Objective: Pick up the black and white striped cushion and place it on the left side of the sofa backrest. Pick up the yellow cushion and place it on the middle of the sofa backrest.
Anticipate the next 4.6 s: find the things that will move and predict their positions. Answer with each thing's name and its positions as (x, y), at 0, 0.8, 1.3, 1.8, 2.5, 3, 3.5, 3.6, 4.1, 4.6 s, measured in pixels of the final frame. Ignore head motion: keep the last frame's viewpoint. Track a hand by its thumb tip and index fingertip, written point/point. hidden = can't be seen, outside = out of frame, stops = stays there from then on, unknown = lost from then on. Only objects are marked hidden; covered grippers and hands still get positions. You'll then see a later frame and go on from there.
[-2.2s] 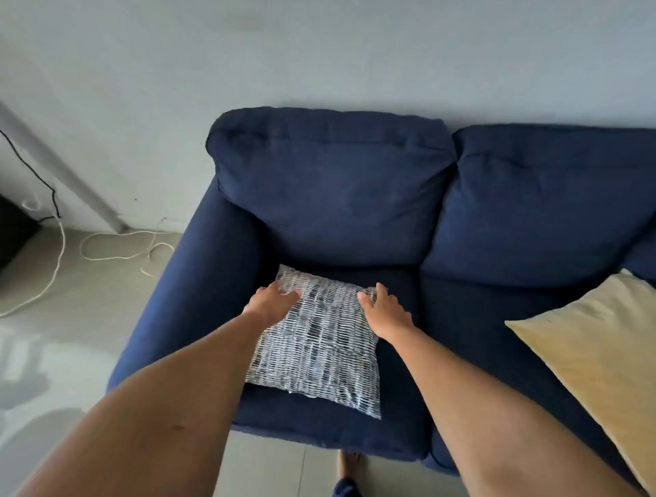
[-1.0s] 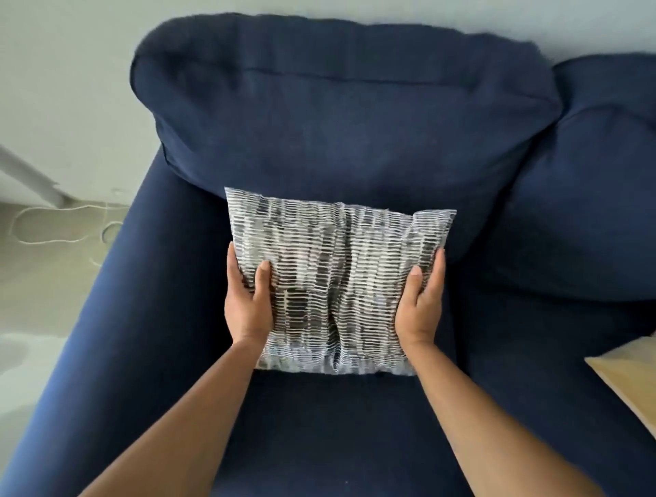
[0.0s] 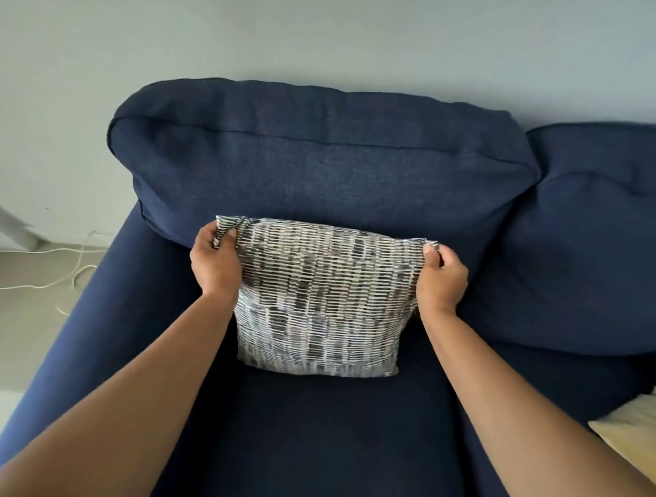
black and white striped cushion: (323, 302) (322, 296) (322, 296) (329, 318) stops
yellow cushion: (630, 432) (630, 432) (630, 432) (630, 432) (630, 432) (630, 432) (630, 467) (632, 471) (627, 480) (643, 433)
left hand: (226, 230)/(225, 222) (261, 247)/(248, 214) (269, 262)/(259, 225) (356, 306)/(338, 256) outside outside outside outside outside/(633, 449) outside
right hand: (432, 245)/(424, 249) (387, 257)/(400, 225) (376, 272)/(382, 238) (423, 320)/(449, 284) outside outside outside outside outside outside

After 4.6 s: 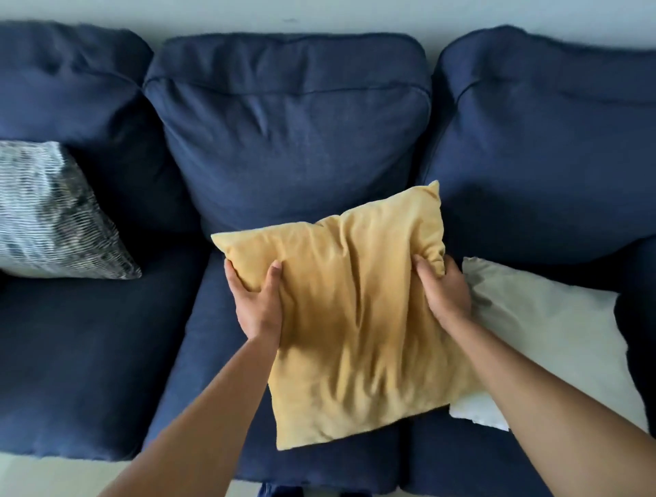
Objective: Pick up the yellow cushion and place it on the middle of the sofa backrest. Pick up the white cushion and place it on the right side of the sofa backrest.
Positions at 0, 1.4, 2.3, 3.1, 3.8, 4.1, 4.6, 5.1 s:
yellow cushion: (351, 318) (273, 236) stops
white cushion: (548, 343) (548, 343) (563, 356) (597, 249) (585, 244) (573, 244) (565, 242) (571, 243)
left hand: (275, 257)/(227, 256) (419, 246)/(426, 224) (551, 313)/(509, 307) (578, 238)/(530, 222) (534, 182)/(519, 159) (500, 176)/(499, 168) (569, 215)/(560, 187) (584, 200)/(576, 168)
right hand: (418, 255)/(424, 259) (507, 262)/(506, 254) (617, 315)/(599, 327) outside outside outside (587, 220)/(593, 190) (614, 203)/(627, 172)

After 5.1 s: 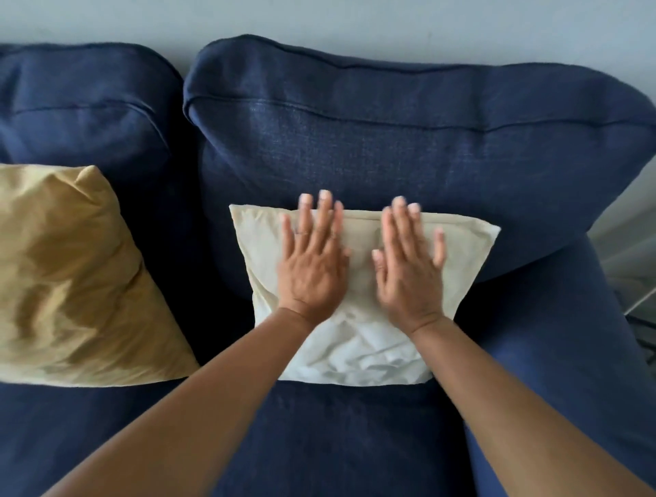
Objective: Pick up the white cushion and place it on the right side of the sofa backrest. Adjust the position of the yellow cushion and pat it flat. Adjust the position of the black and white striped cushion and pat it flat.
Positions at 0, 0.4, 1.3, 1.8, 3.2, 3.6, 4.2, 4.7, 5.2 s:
yellow cushion: (64, 279) (64, 279) (64, 279) (101, 275) (123, 268) (103, 265) (92, 271) (56, 275) (56, 275)
left hand: (342, 244)/(332, 203) (298, 241)/(277, 207) (255, 281)/(238, 232) outside outside outside outside outside outside
right hand: (382, 248)/(393, 209) (439, 253)/(455, 220) (334, 290)/(340, 256) (14, 194)/(35, 152) (53, 205)/(69, 173) outside outside/(12, 144) outside outside

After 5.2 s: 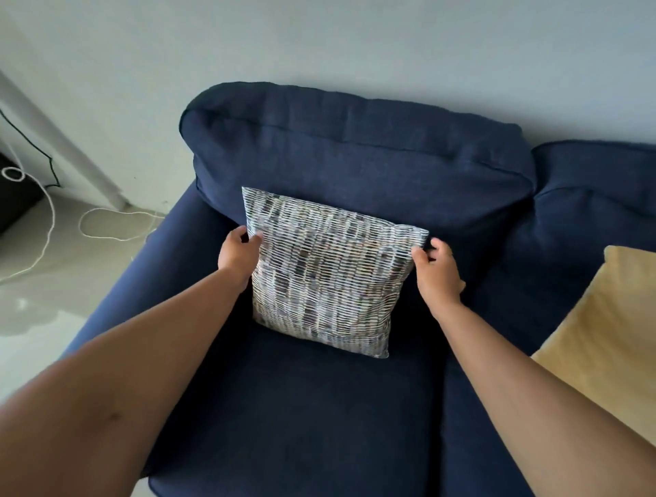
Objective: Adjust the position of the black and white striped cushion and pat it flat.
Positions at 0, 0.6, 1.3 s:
left hand: (260, 230)/(246, 226) (258, 189)/(260, 195) (312, 237)/(315, 204)
right hand: (417, 245)/(429, 240) (439, 231)/(434, 235) (349, 243)/(367, 216)

